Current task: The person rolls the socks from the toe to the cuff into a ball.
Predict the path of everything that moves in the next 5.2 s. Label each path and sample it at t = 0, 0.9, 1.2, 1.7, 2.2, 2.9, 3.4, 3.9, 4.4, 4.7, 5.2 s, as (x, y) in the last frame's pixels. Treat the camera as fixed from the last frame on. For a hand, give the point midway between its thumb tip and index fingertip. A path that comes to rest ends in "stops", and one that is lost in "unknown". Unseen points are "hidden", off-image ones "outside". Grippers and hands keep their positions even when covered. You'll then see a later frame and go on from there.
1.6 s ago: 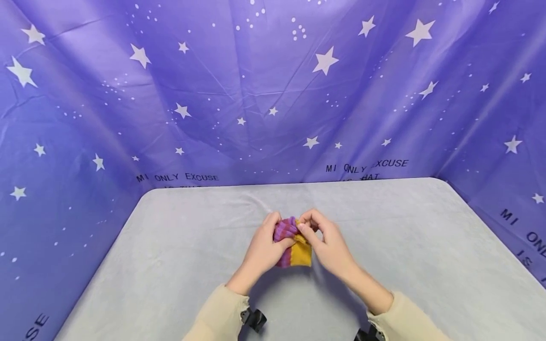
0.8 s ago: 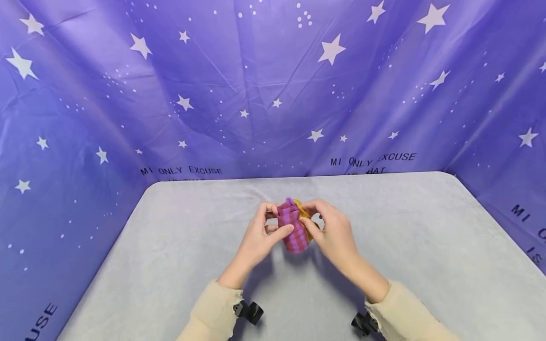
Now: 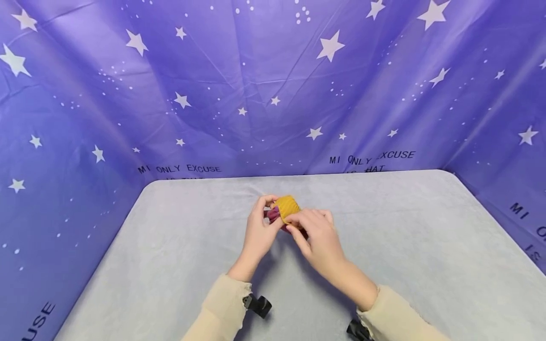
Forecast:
purple striped socks with yellow cuffs: (284, 213) (291, 221) (293, 231) (298, 228) (295, 217) (286, 202) (287, 196) (283, 199) (286, 206) stops
left hand: (286, 208) (285, 212) (289, 218) (290, 215) (292, 215) (284, 201) (287, 199) (282, 197) (289, 204) stops
right hand: (290, 225) (301, 219) (301, 232) (313, 242) (316, 219) (306, 217) (308, 205) (299, 215) (307, 202) (307, 203) (303, 209)

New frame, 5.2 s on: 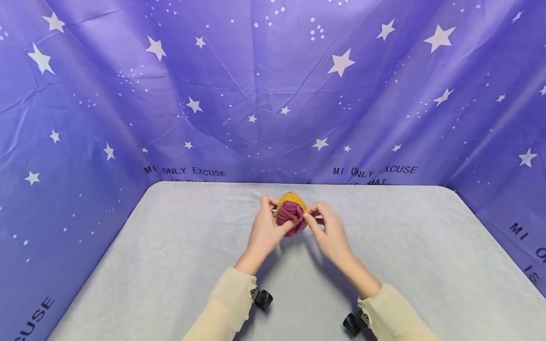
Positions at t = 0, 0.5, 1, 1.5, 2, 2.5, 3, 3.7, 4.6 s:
right hand: (307, 216) (311, 225) (315, 221) (302, 239) (309, 231) (306, 231) (315, 223) (314, 222) (315, 230)

